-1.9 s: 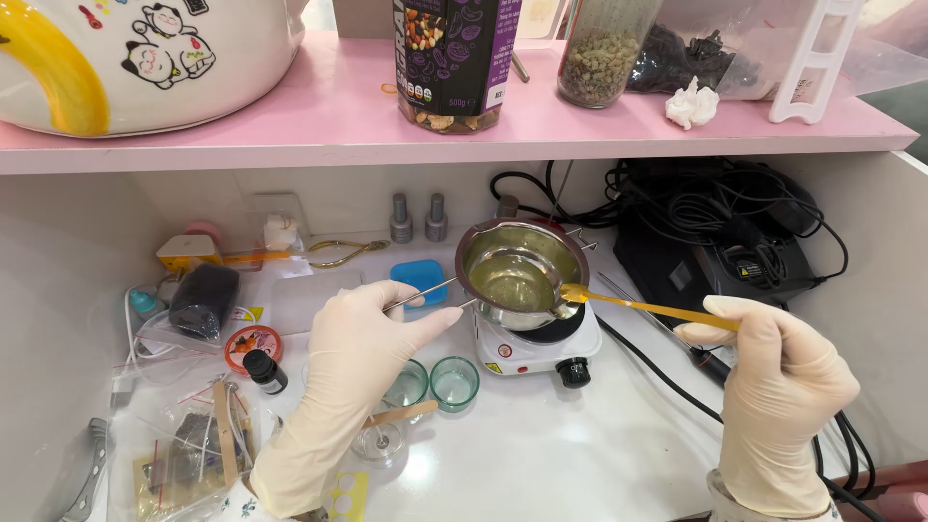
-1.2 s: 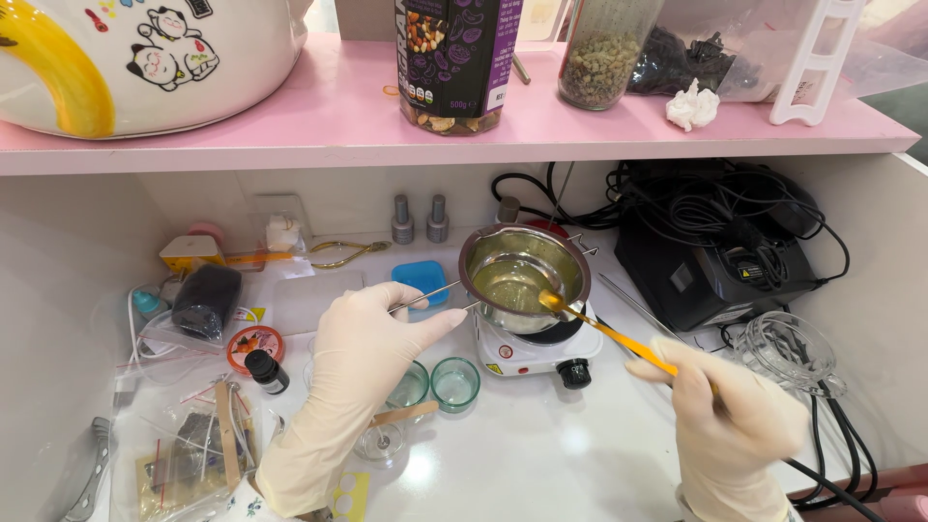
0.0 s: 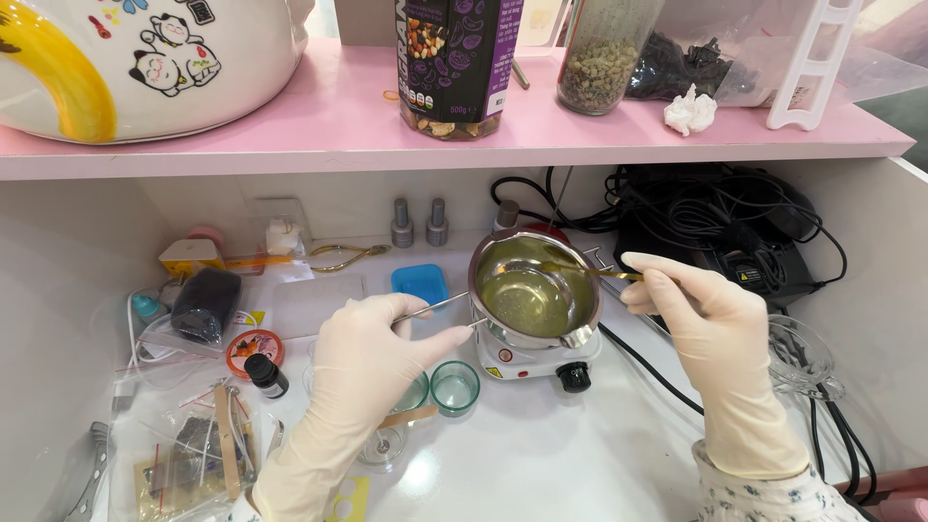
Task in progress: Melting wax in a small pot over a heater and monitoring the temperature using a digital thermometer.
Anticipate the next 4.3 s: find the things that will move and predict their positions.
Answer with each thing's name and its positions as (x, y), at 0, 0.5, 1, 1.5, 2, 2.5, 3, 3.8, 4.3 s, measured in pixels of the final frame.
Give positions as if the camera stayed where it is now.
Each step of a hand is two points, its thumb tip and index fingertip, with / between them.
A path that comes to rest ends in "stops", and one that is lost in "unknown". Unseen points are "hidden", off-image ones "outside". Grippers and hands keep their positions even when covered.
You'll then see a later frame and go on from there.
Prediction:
small steel melting pot with wire handle: (534, 287) (533, 290) (538, 291) (551, 288) stops
long gold stirring spoon: (602, 273) (597, 297) (606, 284) (627, 284) (628, 286) (627, 289) (627, 293) (632, 292) (623, 289)
left hand: (459, 335)/(425, 316) (454, 341)/(423, 319) (463, 339)/(428, 317) (486, 323)/(444, 312) (477, 326)/(437, 316) (476, 343)/(443, 310) (467, 335)/(444, 309) (471, 346)/(441, 304) (452, 356)/(424, 286)
right hand: (648, 279)/(640, 257) (664, 278)/(641, 273) (666, 283)/(642, 278) (691, 288)/(668, 281) (694, 292)/(668, 281) (691, 295)/(669, 284) (688, 301)/(666, 289) (699, 300)/(676, 288) (676, 295)/(662, 282)

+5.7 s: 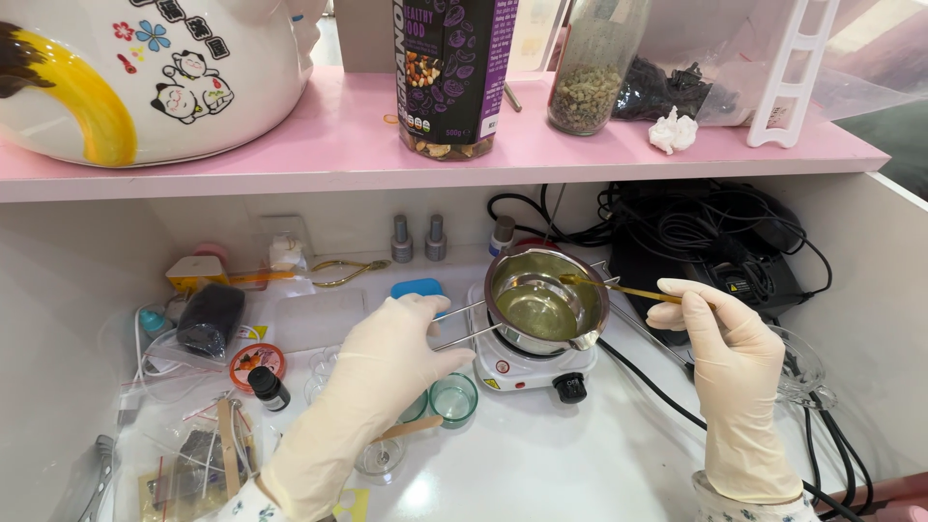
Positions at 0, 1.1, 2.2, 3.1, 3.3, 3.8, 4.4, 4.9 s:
small steel melting pot with wire handle: (545, 299) (567, 312) (512, 300) (440, 300) (471, 306) (529, 304) (528, 301) (535, 300)
long gold stirring spoon: (631, 290) (630, 338) (568, 313) (485, 294) (501, 315) (559, 303) (566, 309) (592, 288)
left hand: (463, 360)/(441, 306) (463, 378)/(460, 346) (425, 374)/(411, 348) (352, 389)/(341, 353) (388, 383)/(383, 351) (448, 365)/(437, 339) (444, 362)/(438, 333) (449, 364)/(441, 332)
right hand: (686, 298)/(673, 283) (689, 320)/(666, 314) (614, 296)/(598, 279) (522, 283)/(507, 269) (534, 313)/(518, 301) (601, 296)/(587, 289) (616, 290)/(605, 283) (637, 276)/(615, 270)

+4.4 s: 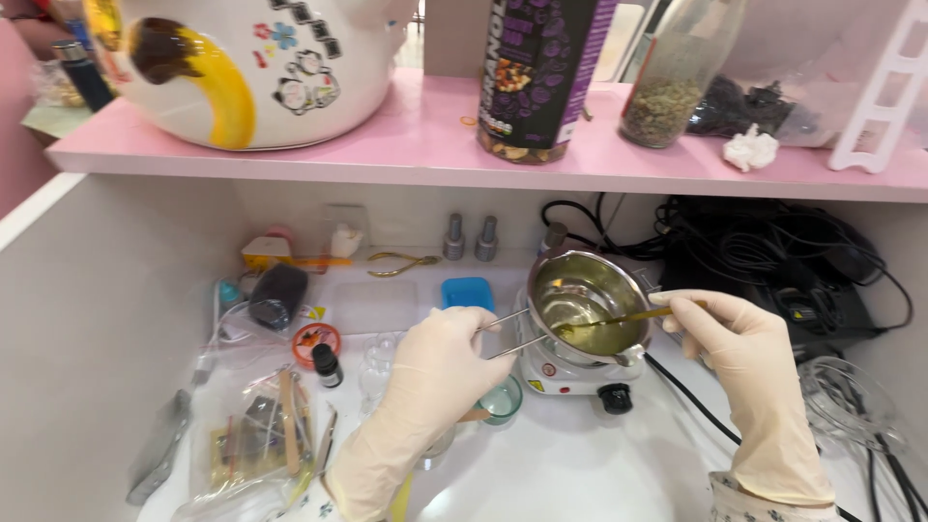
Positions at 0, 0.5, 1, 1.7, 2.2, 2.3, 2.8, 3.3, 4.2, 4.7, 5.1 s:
small steel melting pot with wire handle: (587, 307) (596, 307) (596, 302) (606, 308) (604, 309) stops
long gold stirring spoon: (624, 319) (661, 298) (666, 313) (699, 285) (670, 340) (663, 340) (694, 297) (690, 310) (689, 309) (671, 317) (684, 339)
left hand: (499, 359)/(493, 330) (505, 361)/(498, 329) (505, 362)/(499, 324) (511, 370)/(508, 332) stops
right hand: (680, 305)/(667, 297) (706, 292)/(681, 284) (729, 306)/(707, 300) (799, 291)/(768, 280) (735, 319)/(715, 322) (733, 319)/(710, 319) (795, 290)/(770, 287) (756, 309)/(743, 291) (758, 315)/(731, 308) (749, 315)/(718, 307) (745, 327)/(717, 321)

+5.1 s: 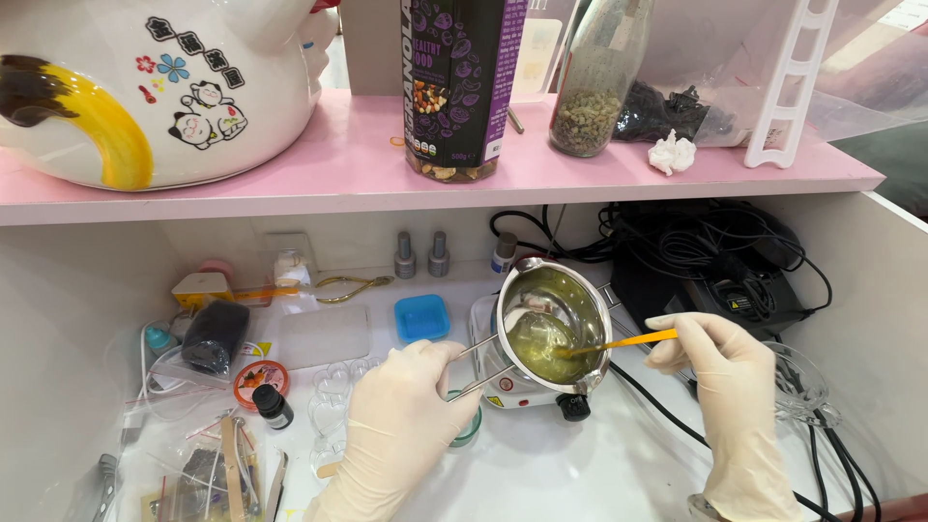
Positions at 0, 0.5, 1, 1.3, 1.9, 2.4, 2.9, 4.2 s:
small steel melting pot with wire handle: (552, 325) (560, 326) (556, 323) (549, 317) (546, 318) (547, 316) (547, 314) (524, 314)
long gold stirring spoon: (621, 344) (633, 331) (587, 332) stops
black digital probe thermometer: hidden hidden (714, 399) (710, 395) (720, 392) (751, 368) (748, 335) (681, 281)
left hand: (466, 393)/(462, 355) (476, 393)/(464, 362) (477, 387)/(457, 357) (469, 379)/(454, 349) (467, 378)/(448, 357) (470, 375)/(450, 360) (467, 381)/(447, 359) (445, 389)/(421, 363)
right hand: (681, 323)/(657, 319) (690, 316)/(669, 312) (745, 340)/(721, 338) (720, 408)/(726, 388) (702, 404)/(713, 378) (751, 406)/(729, 336) (764, 400)/(736, 352) (724, 297)/(687, 257)

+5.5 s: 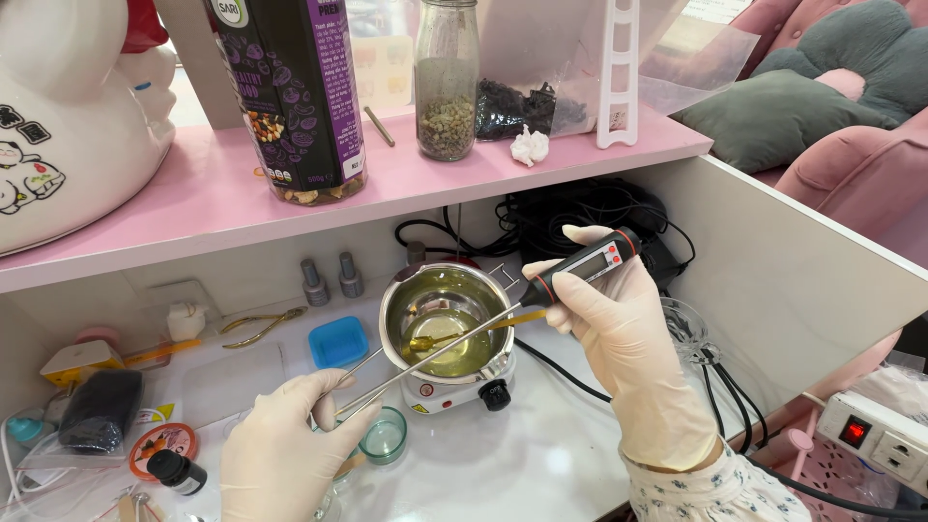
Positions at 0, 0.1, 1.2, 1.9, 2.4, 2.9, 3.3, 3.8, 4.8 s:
black digital probe thermometer: (554, 283) (554, 285) (549, 277) (548, 277) (611, 237) (593, 244) (584, 251) (575, 265) (573, 272)
right hand: (567, 284)/(576, 235) (564, 285)/(573, 230) (550, 298)/(566, 234) (549, 295)/(561, 236) (654, 205)/(633, 199) (619, 207)/(605, 211) (607, 215)/(594, 219) (609, 214)/(580, 223) (628, 214)/(582, 231)

